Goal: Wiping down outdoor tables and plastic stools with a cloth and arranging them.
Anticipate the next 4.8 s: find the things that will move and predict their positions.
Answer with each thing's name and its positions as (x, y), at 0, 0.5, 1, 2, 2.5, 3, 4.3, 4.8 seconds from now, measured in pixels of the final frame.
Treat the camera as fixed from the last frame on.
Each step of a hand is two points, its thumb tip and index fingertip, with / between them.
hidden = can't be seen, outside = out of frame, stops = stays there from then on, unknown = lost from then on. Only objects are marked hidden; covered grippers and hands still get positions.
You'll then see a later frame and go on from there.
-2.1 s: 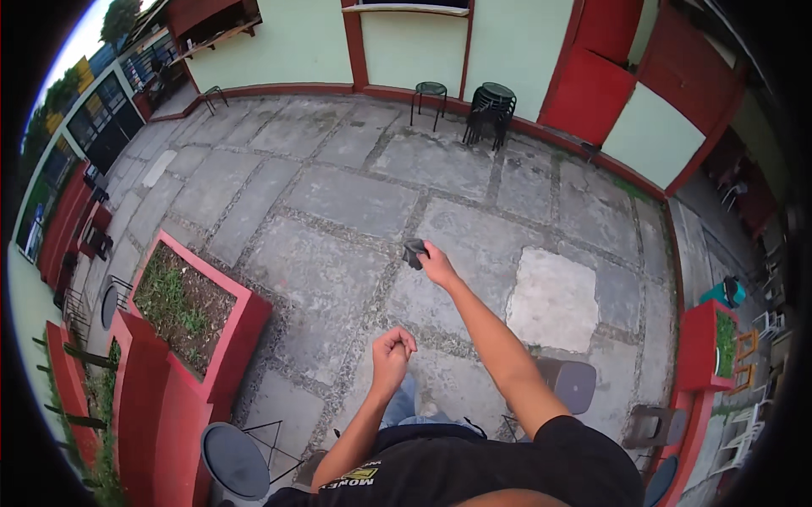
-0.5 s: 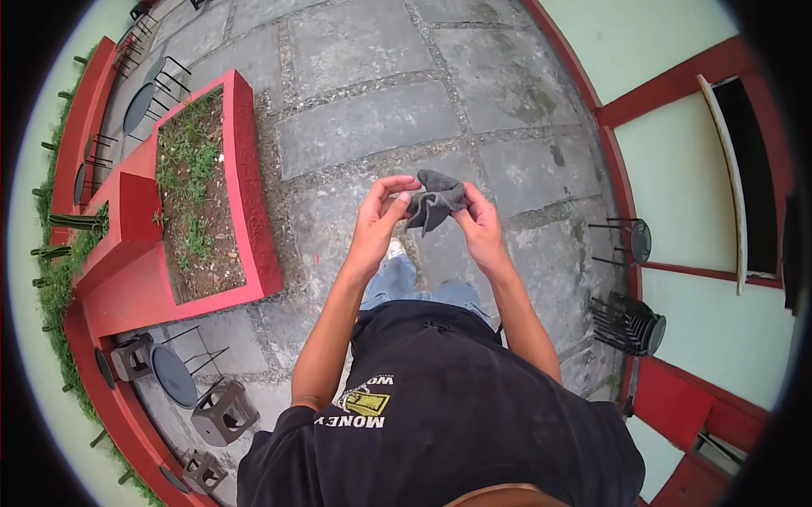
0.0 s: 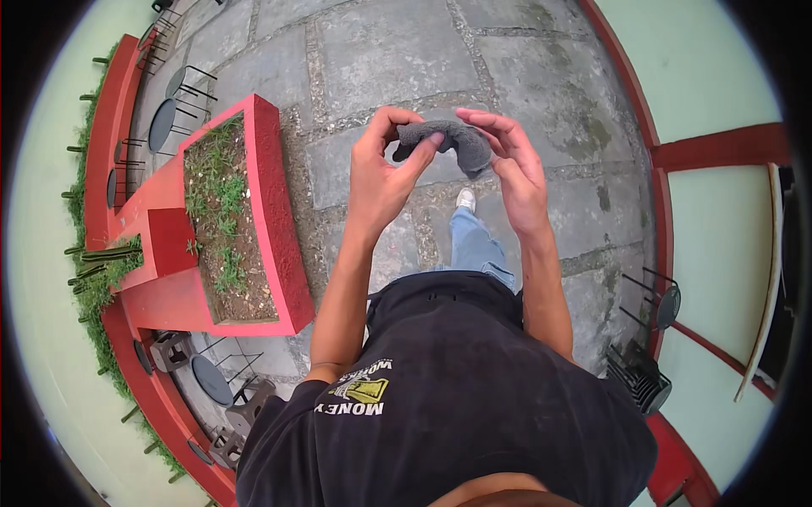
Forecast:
dark gray cleaning cloth: (444, 142) (350, 28) outside (193, 15) (179, 44) (166, 114) (160, 131) (184, 109)
left hand: (436, 140)/(421, 129) (309, 17)/(325, 28) outside (189, 29)/(190, 30) (175, 70)/(177, 69) (160, 121)/(165, 122) (184, 122)/(173, 131) (177, 127)/(169, 134)
right hand: (489, 153)/(474, 117) (343, 14)/(347, 15) outside (185, 10)/(188, 15) (175, 43)/(178, 46) (168, 112)/(167, 113) (165, 128)/(159, 133) (185, 106)/(184, 110)

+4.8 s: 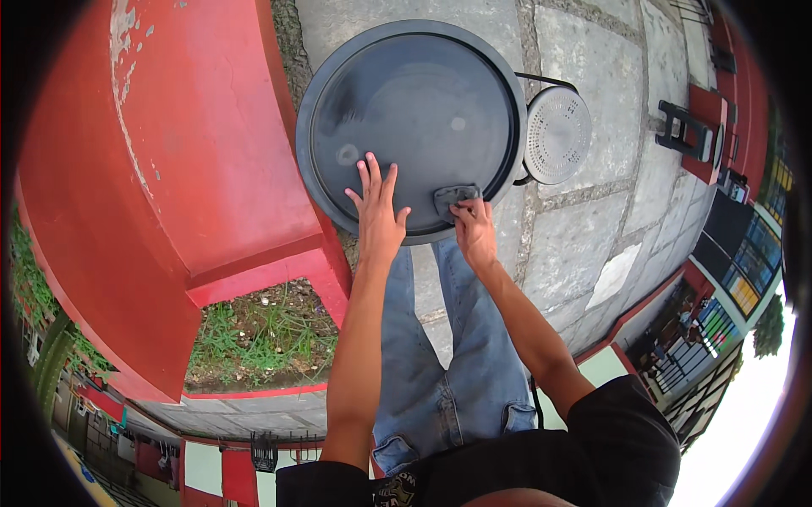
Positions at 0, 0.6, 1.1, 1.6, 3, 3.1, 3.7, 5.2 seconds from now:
dark gray cleaning cloth: (455, 200) (345, 106) (342, 167) (479, 91) (445, 171) (447, 163) (422, 153) (416, 87)
left hand: (401, 211)/(390, 163) (347, 206)/(338, 195) (344, 208)/(333, 192) (360, 209)/(319, 187) (337, 206)/(315, 185) (343, 205)/(320, 184) (355, 201)/(333, 190) (377, 196)/(339, 197)
right hand: (459, 220)/(453, 206) (336, 116)/(336, 105) (359, 191)/(335, 185) (445, 119)/(463, 90) (435, 192)/(425, 166) (428, 202)/(422, 171) (416, 191)/(400, 164) (409, 113)/(392, 86)

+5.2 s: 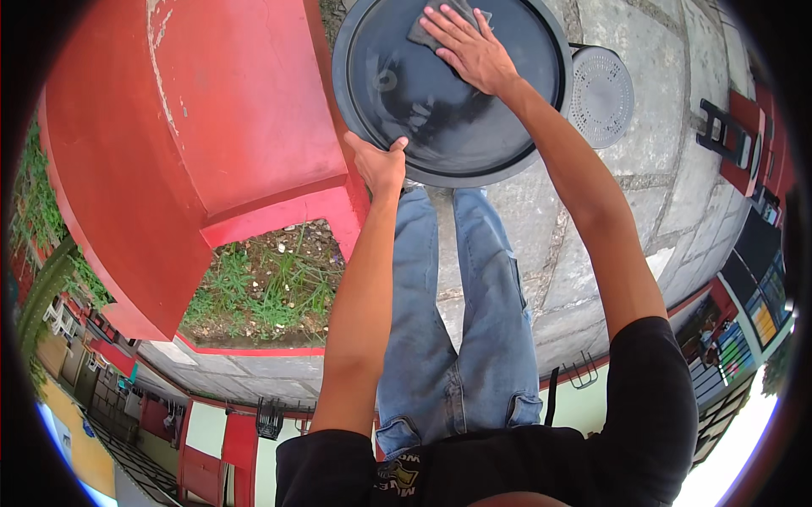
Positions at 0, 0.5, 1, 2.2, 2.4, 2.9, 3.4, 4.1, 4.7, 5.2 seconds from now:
dark gray cleaning cloth: (447, 25) (403, 125) (489, 53) (454, 148) (488, 142) (393, 114) (509, 95) (441, 138) (479, 122) (632, 118)
left hand: (404, 137)/(363, 136) (389, 141)/(351, 128) (371, 143)/(351, 128) (369, 149)/(364, 139) (375, 146)/(370, 138) (373, 148)/(366, 136) (359, 153)/(351, 146) (342, 160)/(331, 160) (361, 161)/(350, 162) (544, 210)/(550, 197)
right hand: (439, 51)/(422, 23) (426, 150)/(391, 135) (475, 55)/(483, 22) (453, 171)/(425, 151) (491, 177)/(465, 156) (390, 155)/(371, 134) (488, 122)/(510, 84) (434, 176)/(437, 126) (476, 140)/(462, 115) (625, 127)/(626, 115)

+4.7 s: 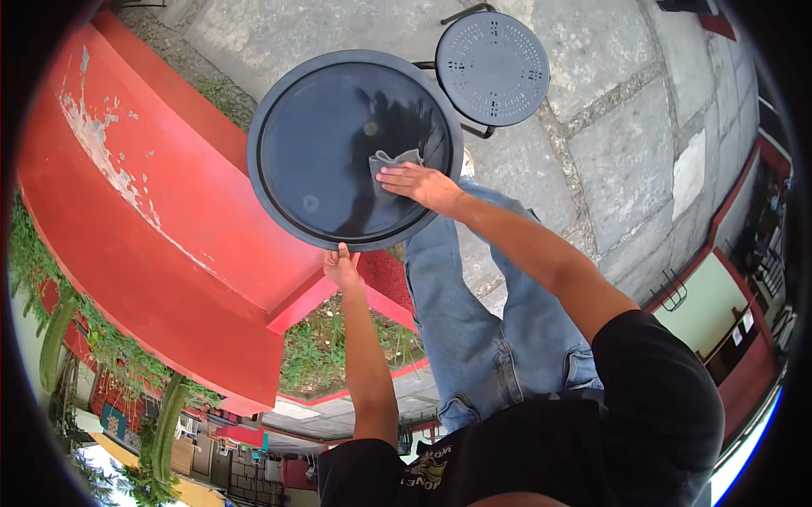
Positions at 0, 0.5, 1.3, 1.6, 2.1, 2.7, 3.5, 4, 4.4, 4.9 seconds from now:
dark gray cleaning cloth: (395, 172) (540, 61) (463, 60) (424, 60) (462, 35) (474, 120) (499, 109) (475, 29) (436, 83) (450, 32)
left hand: (338, 240)/(332, 244) (482, 221)/(482, 207) (501, 121)/(441, 92) (495, 120)/(437, 94) (479, 119)/(440, 122) (463, 143)/(457, 132) (454, 147)/(459, 141) (457, 146)/(460, 138) (459, 141)/(460, 135) (479, 105)/(442, 60)
right hand: (401, 188)/(376, 178) (536, 78)/(533, 61) (474, 80)/(456, 53) (435, 85)/(413, 55) (466, 59)/(451, 31) (485, 143)/(470, 116) (515, 125)/(499, 103) (482, 51)/(475, 24) (443, 107)/(424, 80) (456, 49)/(438, 35)

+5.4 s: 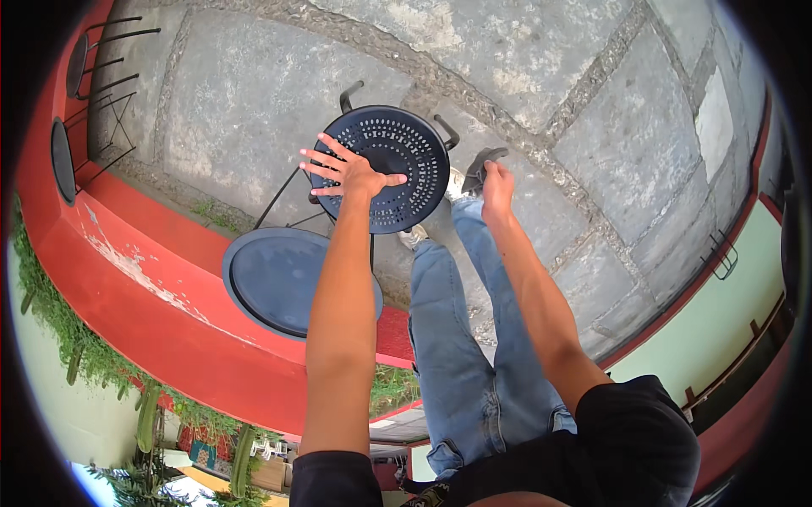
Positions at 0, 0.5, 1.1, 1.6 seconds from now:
dark gray cleaning cloth: (481, 170) (436, 148) (446, 136) (444, 146)
right hand: (479, 158)/(470, 157) (454, 129)/(444, 135) (438, 117)/(433, 129) (439, 126)/(427, 141)

